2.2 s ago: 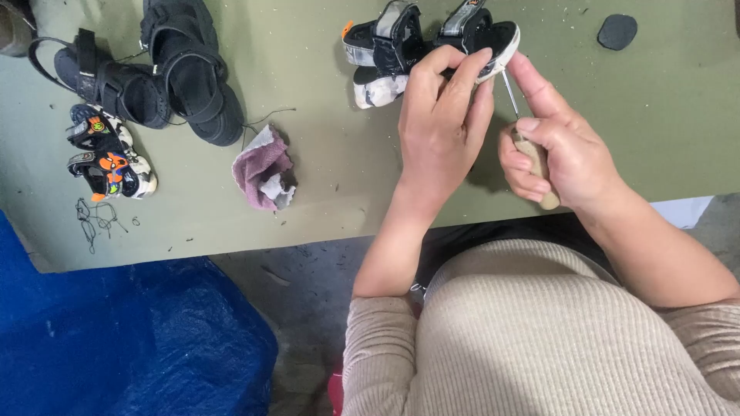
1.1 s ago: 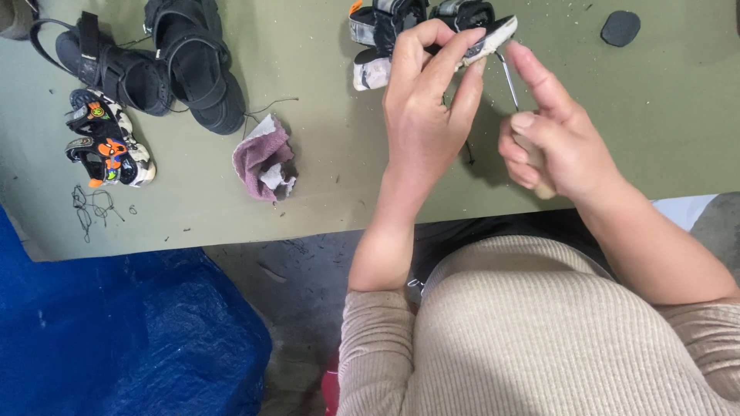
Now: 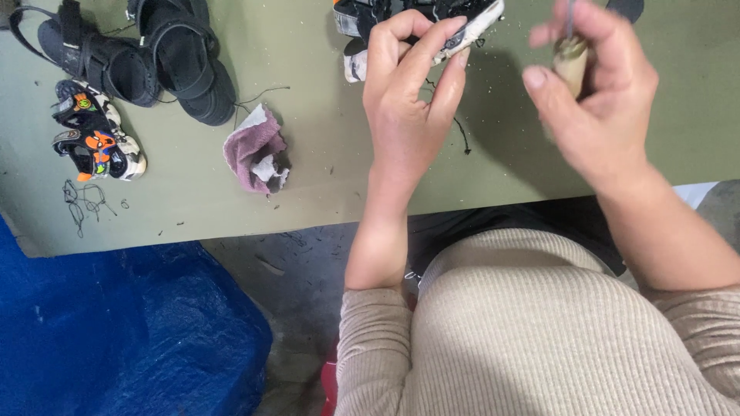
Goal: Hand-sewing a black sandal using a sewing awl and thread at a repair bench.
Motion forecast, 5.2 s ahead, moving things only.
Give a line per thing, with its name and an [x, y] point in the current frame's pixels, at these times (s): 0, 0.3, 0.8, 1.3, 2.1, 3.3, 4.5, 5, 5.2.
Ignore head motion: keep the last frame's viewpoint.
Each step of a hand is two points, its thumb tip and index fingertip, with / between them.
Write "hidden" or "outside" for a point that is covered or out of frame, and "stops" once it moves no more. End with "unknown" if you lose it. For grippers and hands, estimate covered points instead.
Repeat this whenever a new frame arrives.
black child's sandal with white sole: [419, 23] [419, 26] [422, 23] [416, 35] [421, 31] [421, 32] [418, 36] [393, 66] [391, 68]
wooden-handled sewing awl: [570, 55] [544, 24] [541, 24] [538, 37] [537, 41] [540, 36] [534, 35] [485, 75] [488, 83]
black sewing thread: [460, 129] [460, 129] [460, 129] [460, 129] [447, 115] [448, 112] [446, 114] [461, 141] [461, 141]
left hand: [457, 48]/[457, 20] [462, 57]/[463, 30] [409, 77]/[415, 45] [421, 78]/[424, 52] [439, 65]/[444, 60] [424, 54]/[438, 43] [409, 78]/[425, 69] [393, 153]/[370, 127] [439, 109]/[417, 84]
right hand: [529, 70]/[565, 13] [491, 36]/[498, 15] [489, 32]/[505, 19] [492, 44]/[496, 24] [490, 47]/[507, 7] [493, 41]/[506, 6] [485, 42]/[499, 4] [461, 69]/[451, 55] [463, 75]/[451, 64]

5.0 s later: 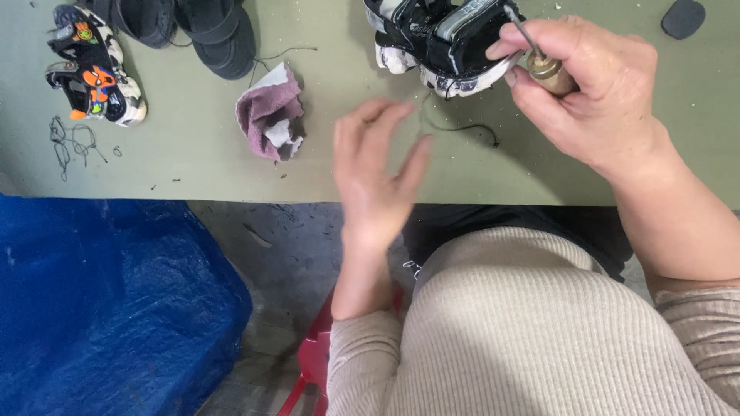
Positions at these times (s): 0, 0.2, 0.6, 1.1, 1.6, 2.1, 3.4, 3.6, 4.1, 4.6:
black child's sandal with white sole: [445, 40] [442, 43] [456, 34] [462, 31] [462, 28] [462, 30] [454, 19] [452, 19] [454, 25] [454, 32]
wooden-handled sewing awl: [543, 65] [543, 74] [582, 98] [550, 146] [548, 146] [549, 148] [540, 114] [535, 117] [533, 128] [523, 122]
left hand: [427, 135]/[408, 104] [485, 96]/[471, 64] [486, 75]/[482, 56] [492, 70]/[494, 54] [487, 71]/[488, 56] [485, 72]/[478, 65] [487, 67]/[491, 58] [487, 71]/[492, 62] [491, 86]/[495, 74] [494, 93]/[498, 84]
right hand: [516, 56]/[513, 37] [515, 62]/[510, 48] [547, 110]/[559, 59] [541, 133]/[560, 38] [541, 136]/[550, 34] [543, 136]/[545, 32] [523, 110]/[523, 36] [517, 110]/[523, 42] [516, 119]/[522, 52] [517, 122]/[524, 54]

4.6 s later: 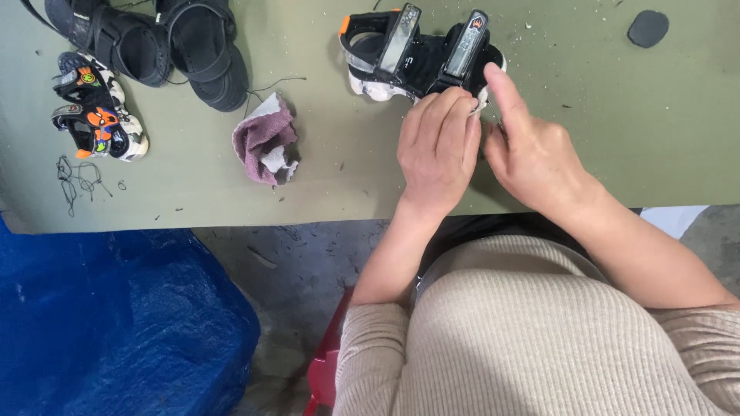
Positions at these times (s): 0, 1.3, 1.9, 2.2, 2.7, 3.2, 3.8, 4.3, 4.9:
black child's sandal with white sole: [424, 58] [422, 55] [407, 39] [409, 42] [411, 44] [404, 47] [392, 49] [391, 54] [391, 58]
wooden-handled sewing awl: [501, 134] [506, 118] [506, 118] [505, 116] [509, 121] [504, 123] [494, 120] [488, 118] [482, 115]
left hand: [466, 110]/[470, 102] [472, 102]/[472, 94] [454, 80]/[449, 74] [455, 79]/[448, 71] [453, 83]/[457, 77] [447, 90]/[449, 87] stops
right hand: [495, 134]/[495, 71] [494, 124]/[504, 49] [499, 137]/[494, 91] [507, 129]/[494, 94] [516, 128]/[485, 107] [506, 136]/[479, 109] [499, 125]/[467, 108] [485, 132]/[473, 102] [482, 126]/[477, 95]

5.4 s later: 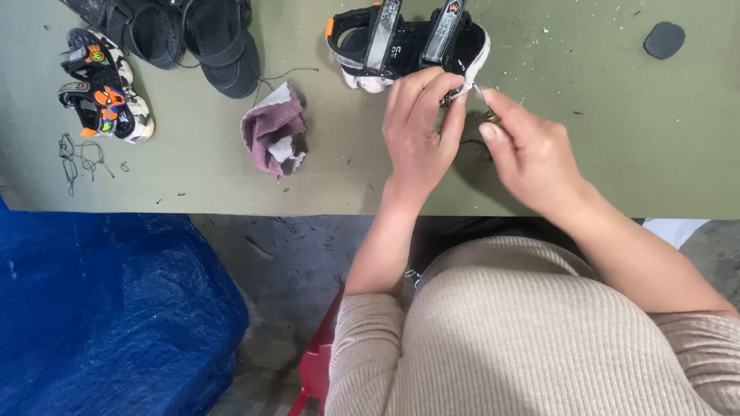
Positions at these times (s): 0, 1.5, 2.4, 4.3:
black child's sandal with white sole: [408, 49] [425, 40] [410, 54] [426, 47]
wooden-handled sewing awl: [491, 113] [500, 115] [486, 131] [511, 129]
left hand: [456, 88]/[458, 81] [441, 82]/[446, 77] [452, 99]/[448, 90] [473, 94]/[473, 82]
right hand: [490, 128]/[487, 94] [497, 120]/[477, 83] [482, 144]/[494, 82] [673, 108]/[683, 73]

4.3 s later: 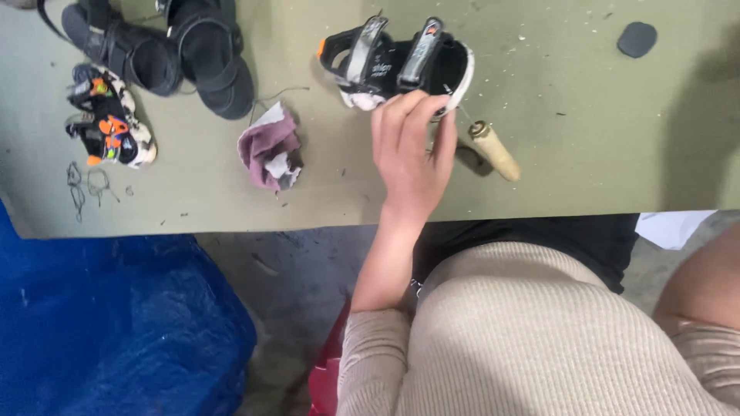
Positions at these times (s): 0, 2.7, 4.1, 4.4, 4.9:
black child's sandal with white sole: [398, 67] [399, 59] [406, 49] [403, 59] [399, 65]
wooden-handled sewing awl: [487, 141] [487, 141] [483, 127] [476, 132] [469, 133]
left hand: [447, 108]/[444, 97] [450, 98]/[450, 89] [433, 100]/[443, 88] [429, 105]/[439, 95] [427, 115]/[435, 103]
right hand: [642, 108]/[647, 75] [575, 102]/[586, 51] [484, 140]/[486, 76] [472, 144]/[476, 89] [463, 147]/[473, 89]

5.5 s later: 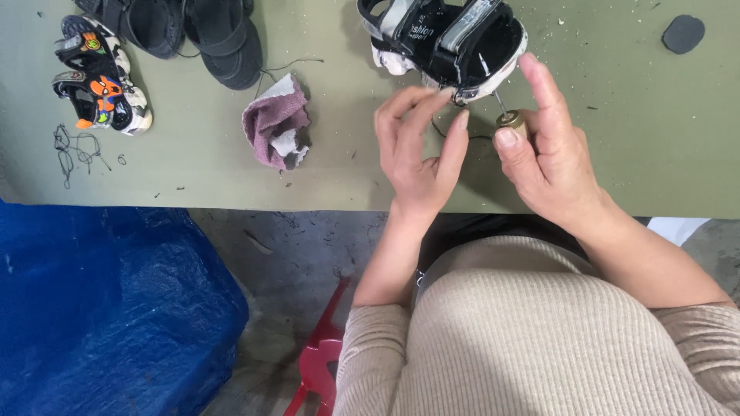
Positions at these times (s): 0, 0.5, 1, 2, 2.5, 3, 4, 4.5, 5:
black child's sandal with white sole: [444, 42] [447, 46] [449, 45] [451, 42] [447, 46] [447, 48] [451, 48] [463, 27] [468, 31]
wooden-handled sewing awl: [510, 122] [511, 123] [518, 124] [521, 123] [519, 129] [516, 133] [523, 127] [530, 113] [538, 111]
black sewing thread: [472, 136] [474, 136] [469, 139] [479, 133] [481, 133] [480, 134] [487, 141] [491, 131] [491, 119]
left hand: [463, 109]/[448, 93] [463, 103]/[453, 99] [448, 110]/[447, 100] [465, 99]/[467, 89] [465, 97]/[471, 94] [465, 103]/[471, 92] [479, 104]/[478, 89] [479, 82]/[481, 84] [484, 103]/[483, 100]
right hand: [502, 132]/[529, 59] [506, 135]/[532, 66] [511, 135]/[535, 69] [509, 139]/[538, 73] [507, 143]/[534, 79] [505, 148]/[533, 83] [515, 140]/[540, 72] [523, 128]/[551, 46] [530, 124]/[559, 46]

